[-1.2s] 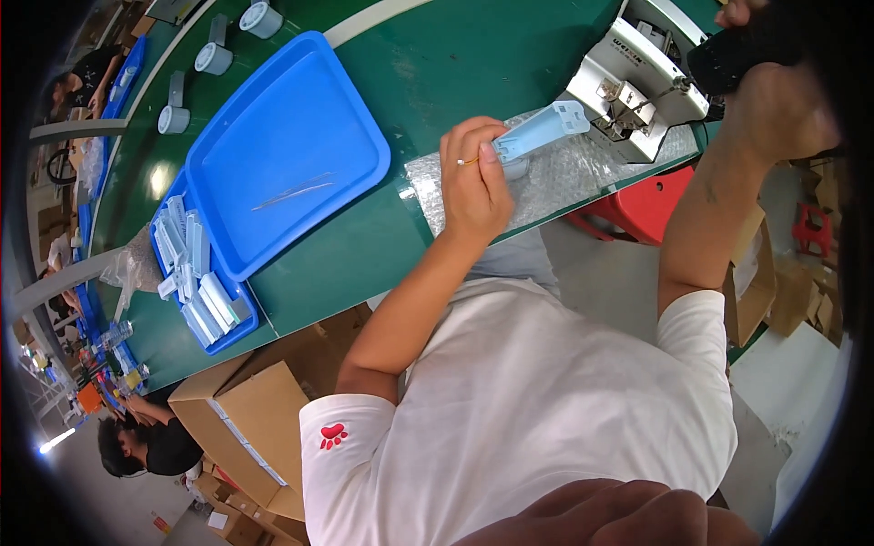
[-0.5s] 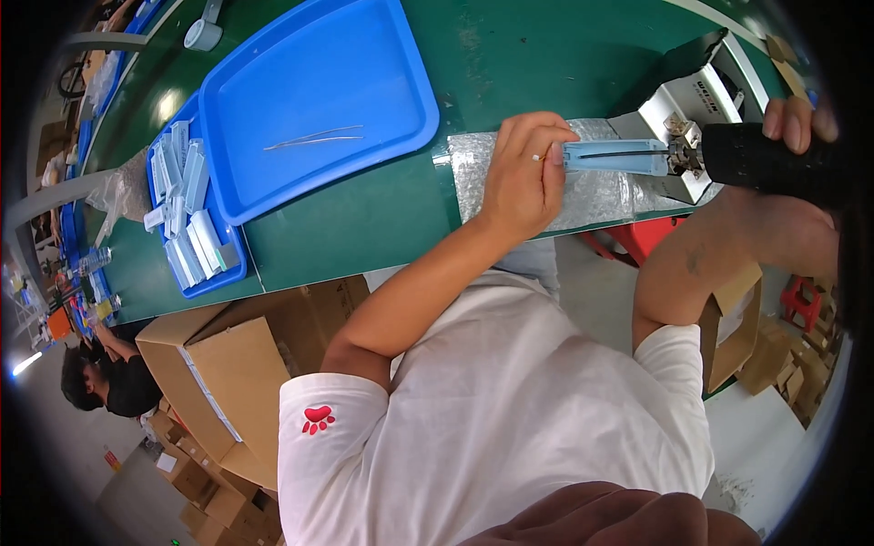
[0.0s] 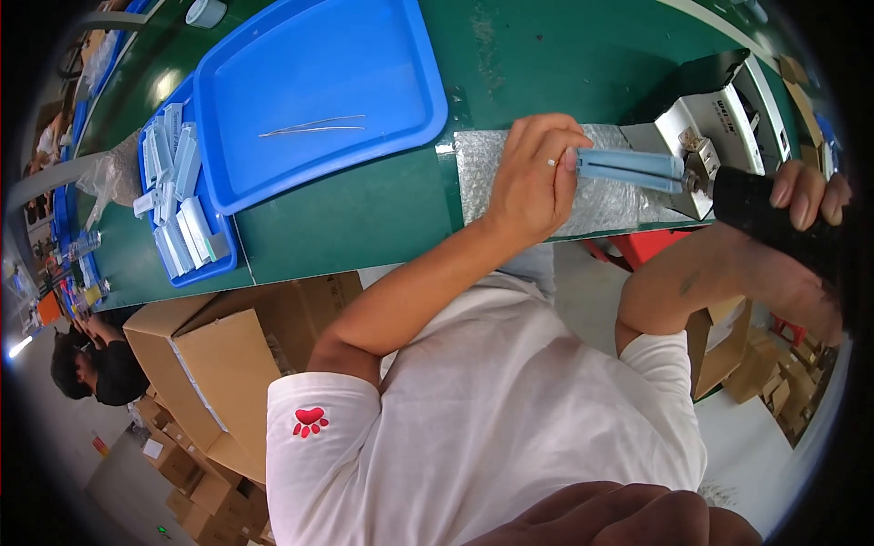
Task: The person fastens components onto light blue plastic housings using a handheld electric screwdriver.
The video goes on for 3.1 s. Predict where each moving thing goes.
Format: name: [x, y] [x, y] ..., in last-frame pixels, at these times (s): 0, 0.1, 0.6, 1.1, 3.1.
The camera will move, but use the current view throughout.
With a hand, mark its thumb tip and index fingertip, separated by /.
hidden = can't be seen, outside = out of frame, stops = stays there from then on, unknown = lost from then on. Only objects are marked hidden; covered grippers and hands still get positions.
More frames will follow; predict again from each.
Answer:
black electric screwdriver: [772, 216] [771, 216] [838, 250] [833, 227] hidden
light blue plastic housing: [621, 168] [624, 169] outside outside hidden
light blue plastic housing: outside outside outside outside [616, 152]
left hand: [569, 154]/[583, 146] [570, 152]/[585, 146] outside outside [552, 140]/[571, 136]

